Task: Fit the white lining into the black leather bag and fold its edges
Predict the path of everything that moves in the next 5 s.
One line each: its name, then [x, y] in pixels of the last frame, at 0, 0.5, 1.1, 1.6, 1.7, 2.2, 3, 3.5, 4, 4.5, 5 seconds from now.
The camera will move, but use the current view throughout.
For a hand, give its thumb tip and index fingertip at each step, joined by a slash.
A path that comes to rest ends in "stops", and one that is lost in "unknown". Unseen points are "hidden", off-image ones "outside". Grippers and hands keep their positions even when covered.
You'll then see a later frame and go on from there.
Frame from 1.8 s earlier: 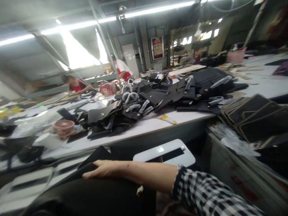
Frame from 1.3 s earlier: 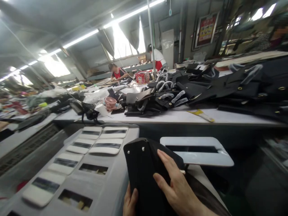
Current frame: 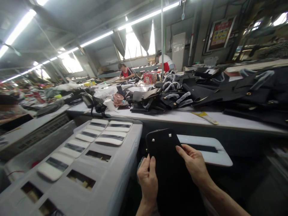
black leather bag: [169, 174] [169, 169] [167, 170] [170, 176] [170, 178] [170, 180] [169, 183] [167, 175] [167, 169] [166, 166] [161, 164]
left hand: [154, 159]/[155, 154] [145, 135]/[155, 132] [157, 137]/[159, 133] [161, 145]/[165, 136] [162, 145]/[165, 137] [165, 146]/[165, 135] [146, 130]/[159, 131] [155, 135]/[157, 130] [154, 137]/[155, 132] [153, 139]/[150, 134] [144, 144]/[143, 139]
right hand: [177, 147]/[173, 146] [179, 150]/[176, 145] [165, 143]/[165, 145] [171, 156]/[169, 163] [173, 158]/[170, 166] [171, 150]/[166, 149] [161, 143]/[160, 144] [159, 138]/[158, 138] [173, 144]/[174, 142] [168, 147]/[170, 145] [168, 141]/[170, 147]

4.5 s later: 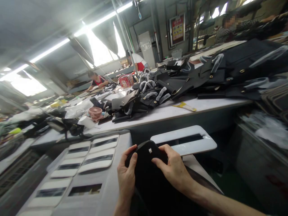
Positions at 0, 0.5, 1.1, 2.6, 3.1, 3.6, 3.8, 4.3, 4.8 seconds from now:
black leather bag: [158, 181] [151, 183] [147, 177] [151, 184] [145, 190] [144, 190] [144, 190] [144, 192] [143, 194]
left hand: [136, 153]/[134, 147] [127, 164]/[127, 156] [123, 165]/[125, 163] [143, 157]/[146, 146] [140, 150]/[143, 152] [138, 153]/[144, 154] [139, 153]/[145, 155] [138, 155]/[145, 155] [137, 159]/[143, 160]
right hand: [155, 157]/[157, 153] [152, 151]/[157, 157] [147, 145]/[155, 151] [148, 157]/[152, 159] [144, 162]/[147, 162] [143, 162]/[147, 162] [143, 161]/[147, 162] [143, 163]/[147, 164] [143, 165]/[147, 165]

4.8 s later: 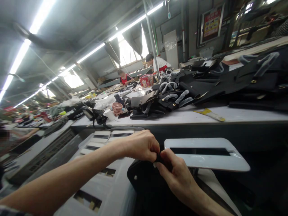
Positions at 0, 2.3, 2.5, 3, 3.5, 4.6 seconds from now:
black leather bag: [155, 191] [147, 206] [143, 198] [148, 192] [150, 191] [151, 191]
left hand: [153, 157]/[159, 160] [126, 205]/[125, 188] [124, 185]/[125, 173] [124, 168]/[125, 166] [127, 167]/[129, 168] [133, 162]/[134, 170]
right hand: [158, 164]/[162, 166] [159, 170]/[159, 157] [155, 162]/[154, 155] [155, 160]/[156, 161] [156, 162]/[162, 170] [157, 160]/[165, 165]

